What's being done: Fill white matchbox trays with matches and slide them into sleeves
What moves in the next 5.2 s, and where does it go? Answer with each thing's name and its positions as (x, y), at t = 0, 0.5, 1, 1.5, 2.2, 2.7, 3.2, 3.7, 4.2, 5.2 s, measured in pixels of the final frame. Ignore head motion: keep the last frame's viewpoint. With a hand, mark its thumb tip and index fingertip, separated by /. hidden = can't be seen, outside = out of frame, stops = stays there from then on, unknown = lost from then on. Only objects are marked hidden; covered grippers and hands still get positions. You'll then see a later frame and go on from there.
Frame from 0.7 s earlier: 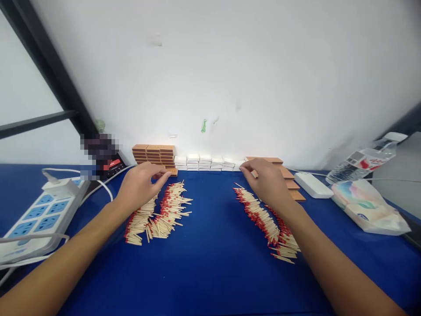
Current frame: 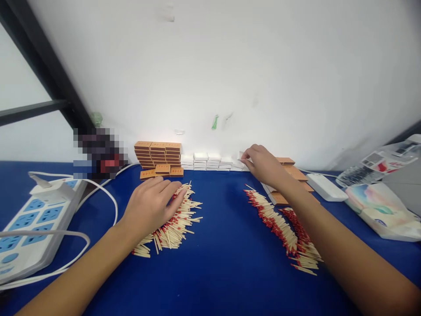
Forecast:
white matchbox tray: (241, 157) (222, 222) (219, 227) (219, 227) (219, 225) (217, 223) (217, 226) (218, 228) (217, 224) (217, 223)
small pinch of red-tipped matches: hidden hidden hidden hidden (252, 189) (250, 189) (249, 190) (249, 189) (234, 192) (218, 227)
left hand: (184, 191)/(182, 191) (220, 247)/(222, 211) (214, 238)/(217, 230) (210, 233)/(216, 221) (209, 232)/(214, 224) (209, 232)/(212, 227) (209, 234)/(212, 230) (213, 240)/(213, 233) (211, 227)/(211, 220) (208, 226)/(211, 216)
right hand: (243, 161)/(242, 165) (238, 192)/(240, 198) (255, 185)/(256, 189) (255, 188)/(255, 192) (252, 188)/(255, 193) (252, 187)/(255, 192) (251, 186)/(254, 191) (247, 187)/(251, 192) (234, 192)/(236, 196) (264, 192)/(264, 194)

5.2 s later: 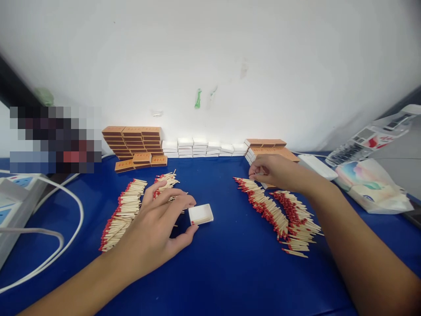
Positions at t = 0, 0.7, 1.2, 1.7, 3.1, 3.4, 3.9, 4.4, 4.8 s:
small pinch of red-tipped matches: hidden (241, 174) (241, 173) (241, 175) (206, 204) (199, 213) stops
left hand: (191, 218)/(194, 207) (191, 219)/(194, 207) (191, 219)/(194, 207) (192, 219)/(195, 207) (190, 215)/(194, 199) (191, 216)/(195, 196) (190, 215)/(194, 196) stops
right hand: (254, 176)/(254, 178) (247, 175)/(249, 178) (244, 174)/(247, 179) (245, 172)/(249, 177) (213, 198)/(215, 204) (206, 205)/(206, 211) (250, 175)/(253, 179) (247, 176)/(250, 180) (246, 175)/(251, 180)

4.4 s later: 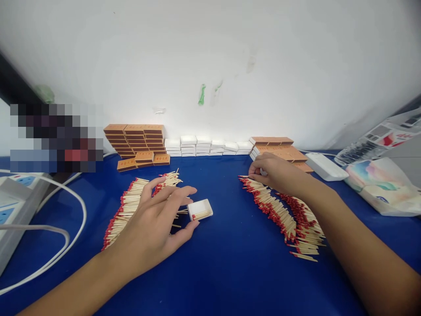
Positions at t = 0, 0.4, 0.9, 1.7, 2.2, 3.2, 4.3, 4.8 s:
small pinch of red-tipped matches: (247, 177) (244, 176) (243, 175) (204, 208) (202, 216) (202, 216) hidden hidden
small pinch of red-tipped matches: hidden hidden hidden hidden hidden (246, 175) (202, 215) (202, 215)
right hand: (251, 175)/(254, 180) (250, 175)/(255, 179) (247, 174)/(252, 177) (210, 203)/(211, 212) (246, 170)/(248, 175) (251, 174)/(254, 179) (255, 172)/(257, 177) (250, 176)/(253, 182)

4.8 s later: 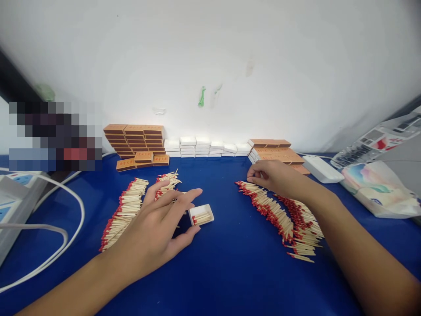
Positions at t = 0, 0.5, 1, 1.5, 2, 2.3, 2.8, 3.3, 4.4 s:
small pinch of red-tipped matches: hidden hidden (246, 177) (246, 176) (245, 175) (245, 176) (245, 175) (243, 176) (202, 213)
right hand: (249, 178)/(252, 183) (251, 179)/(252, 184) (251, 176)/(253, 180) (249, 175)/(252, 180) (247, 174)/(249, 178) (250, 174)/(251, 179) (253, 174)/(255, 180) (247, 174)/(250, 180) (215, 201)/(216, 204)

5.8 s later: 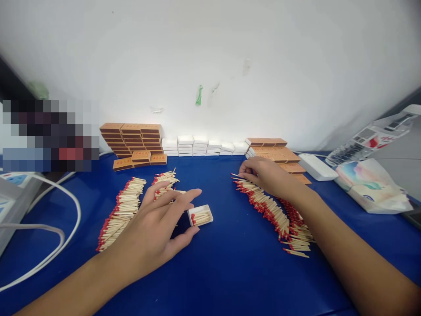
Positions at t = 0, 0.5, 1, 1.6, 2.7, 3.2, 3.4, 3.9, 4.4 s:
small pinch of red-tipped matches: (239, 176) (238, 177) (238, 176) (204, 208) (202, 214) hidden hidden hidden hidden
small pinch of red-tipped matches: hidden hidden hidden hidden hidden hidden (241, 180) (238, 179) (201, 212)
right hand: (241, 174)/(244, 178) (238, 175)/(241, 178) (237, 176)/(240, 178) (209, 203)/(212, 207) (247, 179)/(250, 184) (249, 178)/(253, 182) (244, 177)/(248, 182) (241, 178)/(246, 183) (218, 197)/(217, 204)

